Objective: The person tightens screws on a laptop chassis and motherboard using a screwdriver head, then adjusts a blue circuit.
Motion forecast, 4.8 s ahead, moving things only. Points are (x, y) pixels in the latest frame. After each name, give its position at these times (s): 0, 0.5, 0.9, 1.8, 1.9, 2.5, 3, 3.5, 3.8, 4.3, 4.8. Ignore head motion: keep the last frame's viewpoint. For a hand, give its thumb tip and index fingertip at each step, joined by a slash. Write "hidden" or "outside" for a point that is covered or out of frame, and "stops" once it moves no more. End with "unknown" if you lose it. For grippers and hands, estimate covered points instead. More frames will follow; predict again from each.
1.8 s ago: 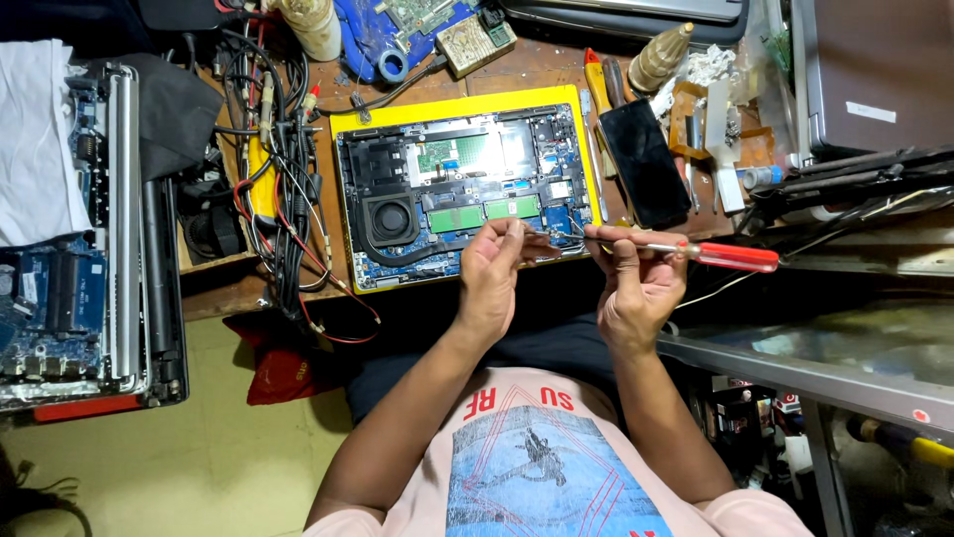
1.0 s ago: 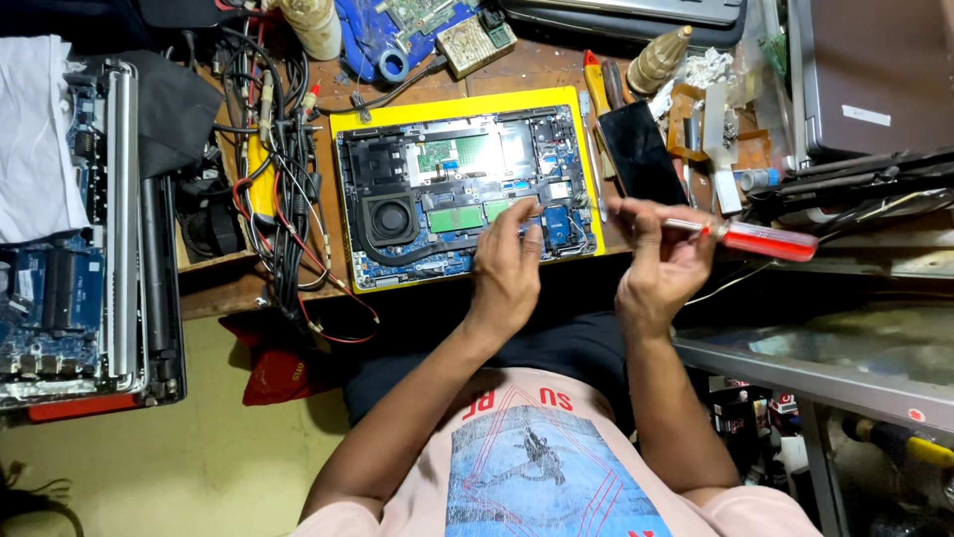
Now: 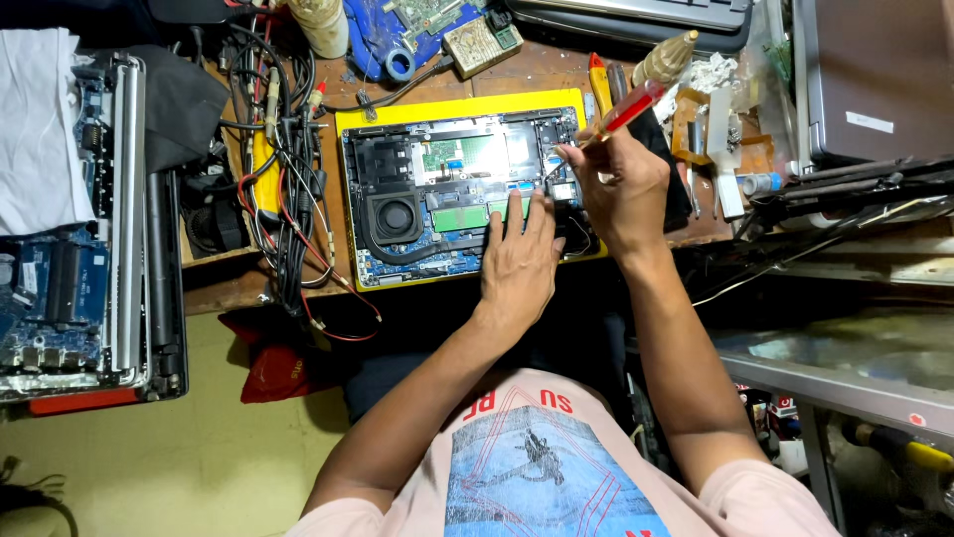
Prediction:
red-handled screwdriver: (599, 136) (602, 130) (596, 124) (594, 125) (590, 126) (625, 154) (584, 174) (585, 177) (599, 177) (585, 173) (571, 154)
left hand: (562, 242)/(548, 203) (564, 241)/(548, 202) (561, 241)/(548, 204) (558, 241)/(548, 206) (557, 241)/(548, 205) (505, 204)/(491, 174) (488, 209)/(485, 194) (474, 203)/(479, 210) (447, 198)/(456, 207) (442, 199)/(451, 208) (418, 210)/(414, 179)
right hand: (563, 145)/(585, 140) (561, 146)/(560, 115) (555, 138)/(573, 144) (558, 136)/(562, 141) (551, 134)/(557, 140) (593, 150)/(584, 150) (548, 177)/(544, 173) (543, 180)/(541, 179) (553, 176)/(548, 175) (536, 173)/(532, 174) (515, 162)/(513, 160)

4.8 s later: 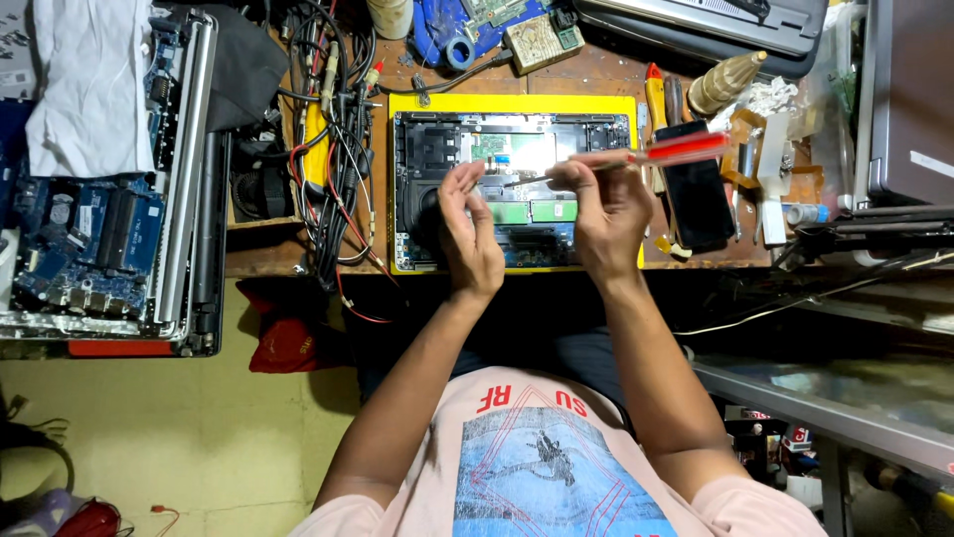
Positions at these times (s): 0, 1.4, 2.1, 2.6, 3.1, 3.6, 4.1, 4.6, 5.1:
red-handled screwdriver: (632, 158) (555, 138) (544, 139) (583, 140) (662, 206) (626, 217) (609, 221) (601, 223) (598, 250)
left hand: (469, 197)/(467, 166) (471, 194)/(476, 167) (487, 196)/(494, 171) (532, 227)/(499, 179) (489, 244)/(441, 199) (475, 251)/(441, 206) (506, 262)/(495, 238) (495, 265)/(499, 264) (451, 277)/(463, 286)
right hand: (574, 160)/(571, 158) (513, 152)/(520, 155) (517, 158)/(517, 161) (545, 153)/(544, 149) (610, 202)/(606, 197) (575, 219)/(571, 213) (559, 225)/(552, 224) (552, 230)/(549, 232) (548, 251)/(546, 254)

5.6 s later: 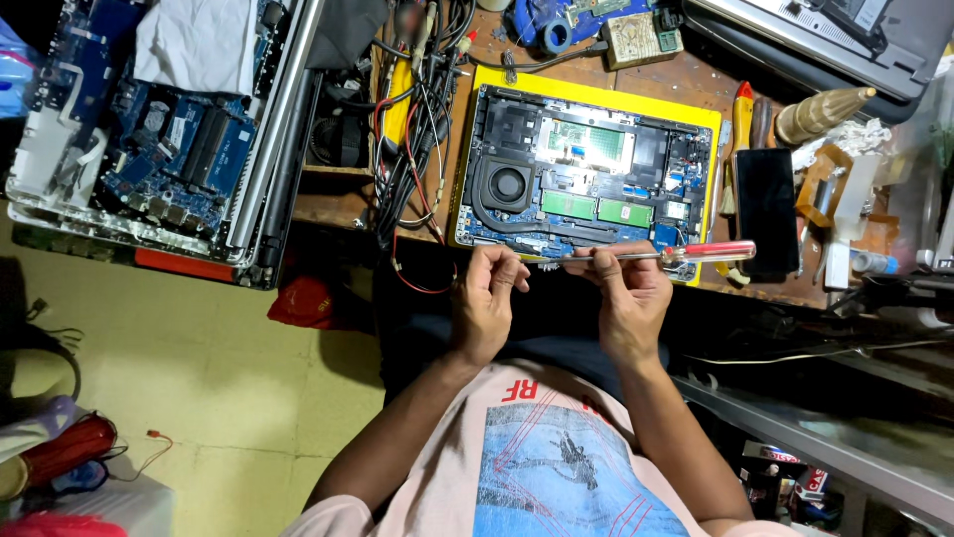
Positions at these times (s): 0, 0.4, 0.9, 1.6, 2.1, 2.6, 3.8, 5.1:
red-handled screwdriver: (659, 255) (615, 204) (556, 178) (510, 149) (520, 159) (528, 165) (533, 161) (520, 159)
left hand: (511, 260)/(516, 264) (477, 251)/(494, 204) (474, 246)/(492, 204) (465, 213)/(513, 204) (499, 183)/(522, 178) (516, 186)/(504, 201) (490, 214)/(517, 211) (489, 206)/(501, 219)
right hand: (603, 250)/(599, 253) (553, 207)/(556, 211) (511, 198)/(523, 198) (510, 167)/(500, 107) (494, 173)/(496, 114) (485, 158)/(538, 156) (518, 174)/(500, 139) (491, 171)/(530, 150)

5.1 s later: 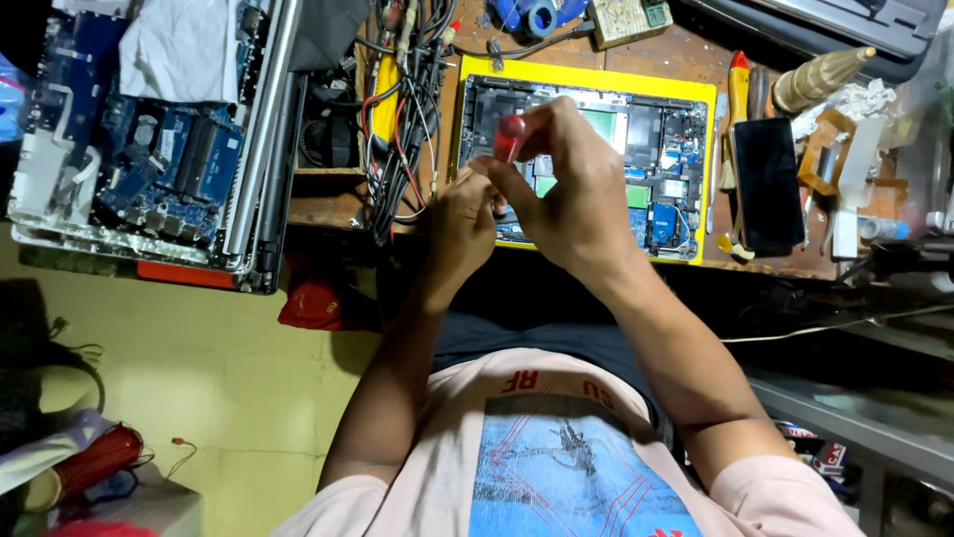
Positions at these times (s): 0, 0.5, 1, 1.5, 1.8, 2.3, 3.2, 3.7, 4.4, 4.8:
red-handled screwdriver: (507, 148) (512, 145) (588, 145) (655, 207) (654, 227) (681, 237) (715, 186) (611, 120) (572, 107) (560, 80)
left hand: (484, 198)/(497, 210) (484, 206)/(500, 209) (511, 205)/(522, 175) (537, 225)/(530, 209) (532, 219)/(532, 220) (506, 207)/(507, 201) (517, 188)/(524, 141) (507, 204)/(522, 142) (558, 147)/(546, 134) (537, 125)/(538, 132)
right hand: (479, 162)/(515, 138) (473, 156)/(514, 152) (571, 144)/(592, 119) (591, 213)/(590, 208) (585, 221)/(586, 219) (614, 221)/(617, 222) (635, 166)/(630, 164) (574, 143)/(574, 146) (548, 126)/(567, 165) (546, 130)/(567, 107)

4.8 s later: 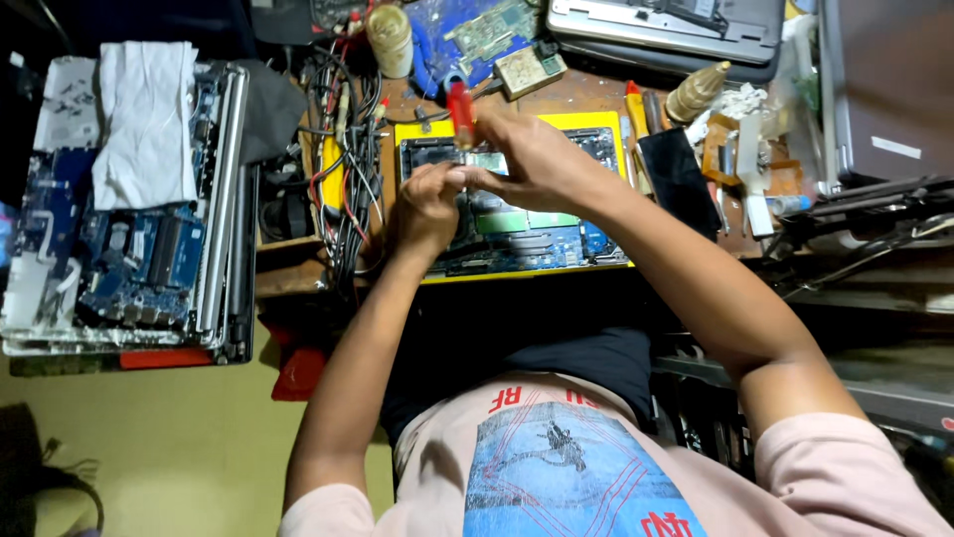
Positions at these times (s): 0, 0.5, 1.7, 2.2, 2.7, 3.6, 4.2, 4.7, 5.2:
red-handled screwdriver: (464, 134) (463, 116) (490, 126) (471, 128) (466, 136) (632, 170) (657, 228) (663, 269) (704, 286)
left hand: (461, 172)/(465, 178) (471, 176)/(476, 181) (472, 176)/(481, 182) (478, 180)/(473, 195) (480, 183)/(474, 185) (542, 232)/(542, 207) (564, 243)/(570, 236) (564, 253)/(571, 259) (560, 250)/(572, 263)
right hand: (460, 176)/(477, 154) (437, 146)/(480, 124) (463, 137)/(488, 128) (471, 153)/(472, 130) (443, 145)/(468, 136) (570, 204)/(573, 190) (599, 233)/(603, 232) (609, 268)/(616, 265) (644, 275)/(653, 274)

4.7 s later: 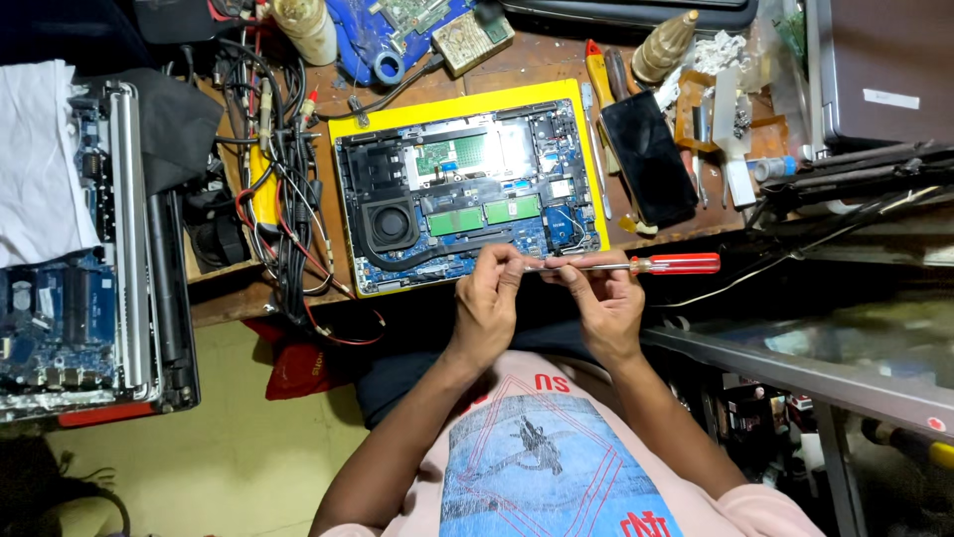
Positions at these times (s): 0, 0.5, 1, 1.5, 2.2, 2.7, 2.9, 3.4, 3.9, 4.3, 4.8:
red-handled screwdriver: (626, 265) (670, 283) (678, 285) (683, 192) (651, 185) (640, 164) (631, 174) (623, 168) (614, 158) (614, 156) (729, 184)
left hand: (515, 260)/(524, 264) (512, 254)/(527, 267) (523, 256)/(537, 271) (564, 264)/(571, 232) (563, 264)/(572, 230) (560, 263)/(573, 229) (559, 256)/(563, 219) (581, 191)/(591, 200) (571, 193)/(591, 205) (579, 202)/(590, 171) (550, 255)/(544, 255)
right hand: (568, 267)/(576, 264) (606, 274)/(615, 272) (607, 273)/(617, 271) (620, 195)/(626, 197) (583, 187)/(594, 174) (594, 182)/(590, 163) (586, 182)/(598, 180) (577, 182)/(604, 141) (594, 153)/(625, 146) (597, 160)/(614, 145) (689, 184)/(701, 175)

